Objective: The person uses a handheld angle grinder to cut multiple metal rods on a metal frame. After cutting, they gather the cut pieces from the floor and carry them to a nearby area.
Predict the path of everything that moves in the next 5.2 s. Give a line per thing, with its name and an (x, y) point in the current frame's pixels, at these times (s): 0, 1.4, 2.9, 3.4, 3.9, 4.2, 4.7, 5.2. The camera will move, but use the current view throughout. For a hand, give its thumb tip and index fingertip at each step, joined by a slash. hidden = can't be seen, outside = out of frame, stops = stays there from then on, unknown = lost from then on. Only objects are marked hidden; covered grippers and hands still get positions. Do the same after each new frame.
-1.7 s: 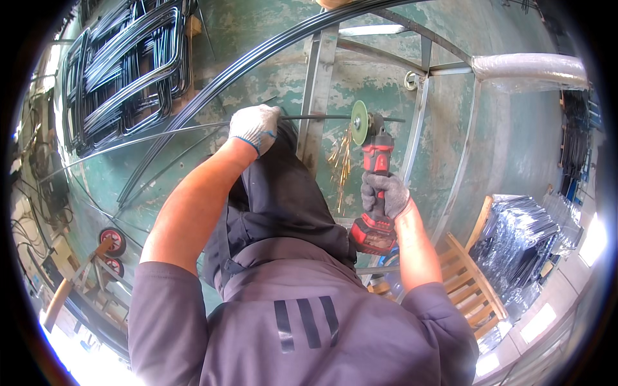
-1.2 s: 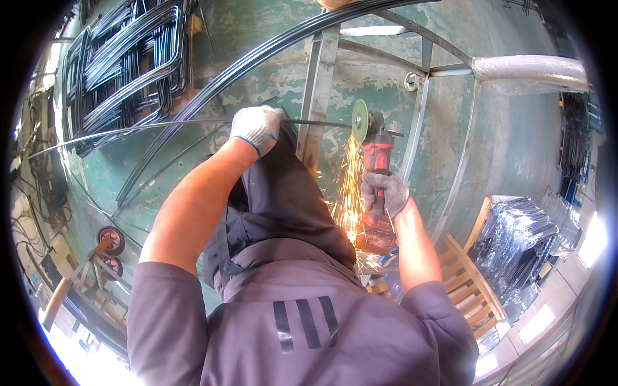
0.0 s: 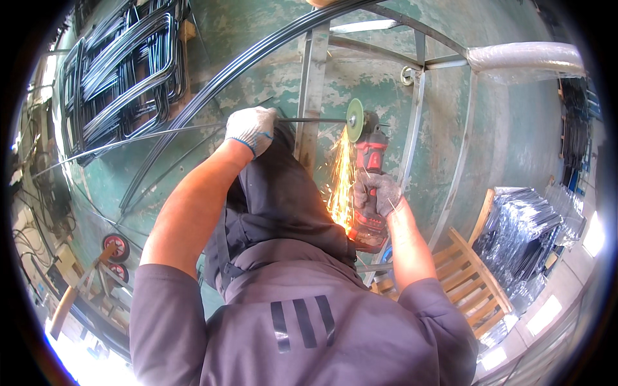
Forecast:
red and black angle grinder: (370, 172) (368, 174) (383, 174) (399, 166) (446, 97) (430, 88) (402, 127) (399, 136)
long thin metal rod: (212, 125) (213, 124) (184, 122) hidden hidden hidden hidden hidden
long thin metal rod: hidden hidden hidden (242, 73) (250, 109) (218, 114) (197, 125) (215, 119)
left hand: (266, 123)/(267, 120) (262, 122)/(266, 117) (229, 80)/(225, 76) (245, 75)/(243, 71) (255, 113)/(255, 105) (225, 119)/(225, 112) (219, 127)/(219, 123) (251, 121)/(249, 122)
right hand: (361, 176)/(364, 181) (359, 175)/(360, 176) (372, 175)/(374, 174) (389, 166)/(387, 166) (426, 95)/(425, 84) (416, 84)/(419, 85) (389, 128)/(393, 128) (387, 131)/(388, 133)

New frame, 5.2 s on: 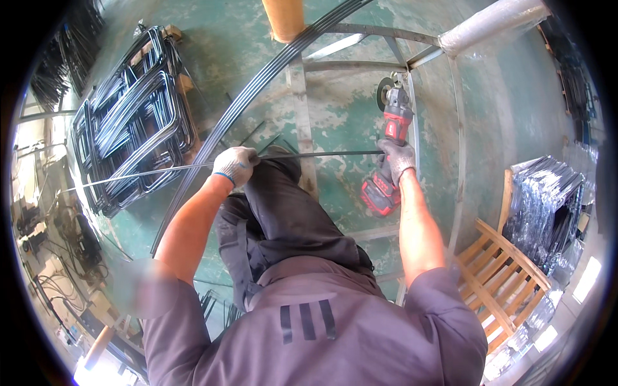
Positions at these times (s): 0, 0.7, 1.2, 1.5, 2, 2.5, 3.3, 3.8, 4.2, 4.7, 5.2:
red and black angle grinder: (393, 143) (382, 189) (388, 176) (392, 156) (403, 125) (398, 138) (387, 188) (384, 189) stops
long thin metal rod: (222, 163) (224, 166) (228, 170) (232, 169) (231, 170) (225, 159) (234, 158) stops
left hand: (255, 160)/(254, 160) (255, 157)/(251, 154) (256, 157)/(252, 154) (253, 158)/(253, 156) (257, 168)/(257, 162) (261, 154)/(261, 153) (285, 155)/(281, 154) (287, 152)/(283, 150) stops
right hand: (380, 141)/(383, 142) (372, 198)/(371, 191) (378, 183)/(375, 180) (377, 161)/(378, 158) (389, 129)/(395, 132) (383, 140)/(389, 143) (378, 193)/(377, 192) (376, 196)/(375, 197) stops

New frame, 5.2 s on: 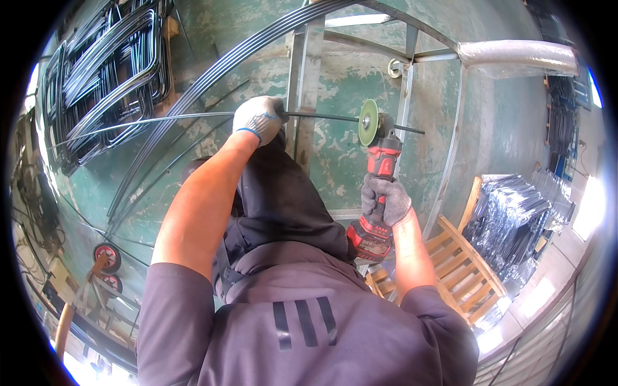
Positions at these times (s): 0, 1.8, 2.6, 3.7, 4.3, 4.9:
long thin metal rod: (222, 114) (223, 114) (224, 114) (223, 117) (149, 168) hidden
left hand: (284, 116)/(280, 113) (284, 117)/(281, 114) (286, 118)/(283, 115) (286, 113)/(283, 111) (182, 148)/(184, 145) (240, 73)/(230, 63)

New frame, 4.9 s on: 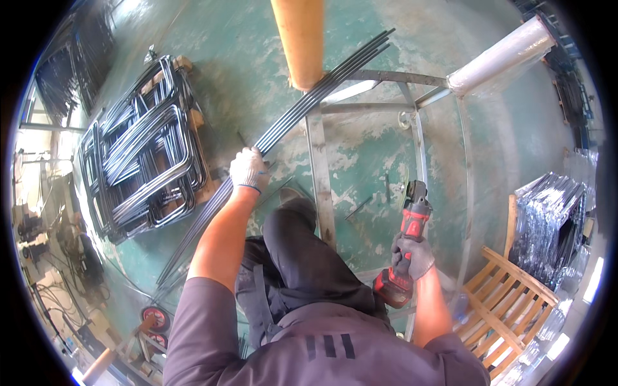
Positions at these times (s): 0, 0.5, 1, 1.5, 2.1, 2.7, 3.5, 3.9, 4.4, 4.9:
red and black angle grinder: (409, 239) (422, 199) (430, 141) (419, 174) (416, 186) (413, 223) (406, 241) stops
long thin metal rod: (253, 162) (259, 164) (270, 198) (230, 213) (242, 205) (242, 204) (250, 198) stops
left hand: (264, 164)/(253, 156) (262, 166)/(259, 162) (280, 199)/(277, 189) (248, 213)/(247, 209) (272, 204)/(272, 201) (290, 203)/(288, 202) (293, 197)/(295, 196) (294, 196)/(292, 195) (296, 198)/(295, 193) (297, 197)/(300, 197)
right hand: (401, 242)/(400, 239) (411, 204)/(406, 200) (414, 144)/(414, 136) (405, 175)/(408, 176) (403, 185)/(405, 185) (403, 230)/(400, 223) (400, 251)/(396, 246) (399, 253)/(394, 249) stops

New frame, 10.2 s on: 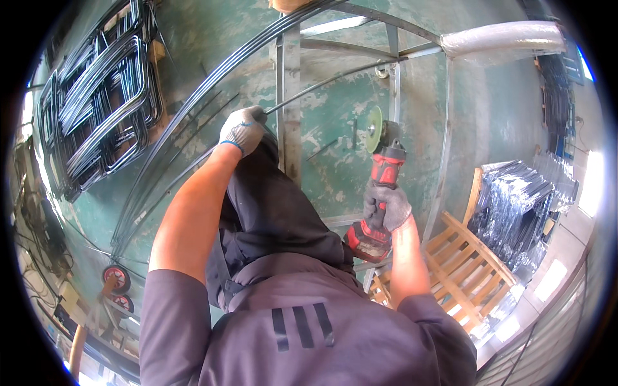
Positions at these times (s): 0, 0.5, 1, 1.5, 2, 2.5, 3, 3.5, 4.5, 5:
red and black angle grinder: (382, 183) (384, 169) (372, 172) (368, 176) (368, 176) (369, 175) (388, 175) (378, 176) (422, 88) (407, 128)
long thin metal rod: (212, 151) (206, 142) (206, 125) (207, 127) (207, 127) (207, 127) (161, 159) hidden hidden hidden
long thin metal rod: hidden hidden hidden hidden hidden hidden hidden (186, 114) (214, 130) (188, 139)
left hand: (262, 120)/(263, 119) (258, 127)/(258, 127) (258, 124)/(259, 123) (255, 126)/(260, 124) (259, 125)/(260, 123) (261, 125)/(262, 124) (214, 145)/(214, 142) (194, 112)/(191, 109) (225, 129)/(222, 122) (207, 135)/(205, 131)
right hand: (373, 190)/(374, 194) (376, 174)/(375, 176) (363, 177)/(364, 177) (359, 180)/(360, 182) (357, 180)/(360, 183) (362, 178)/(362, 182) (379, 177)/(377, 172) (371, 179)/(370, 176) (407, 87)/(400, 71) (394, 124)/(397, 122)

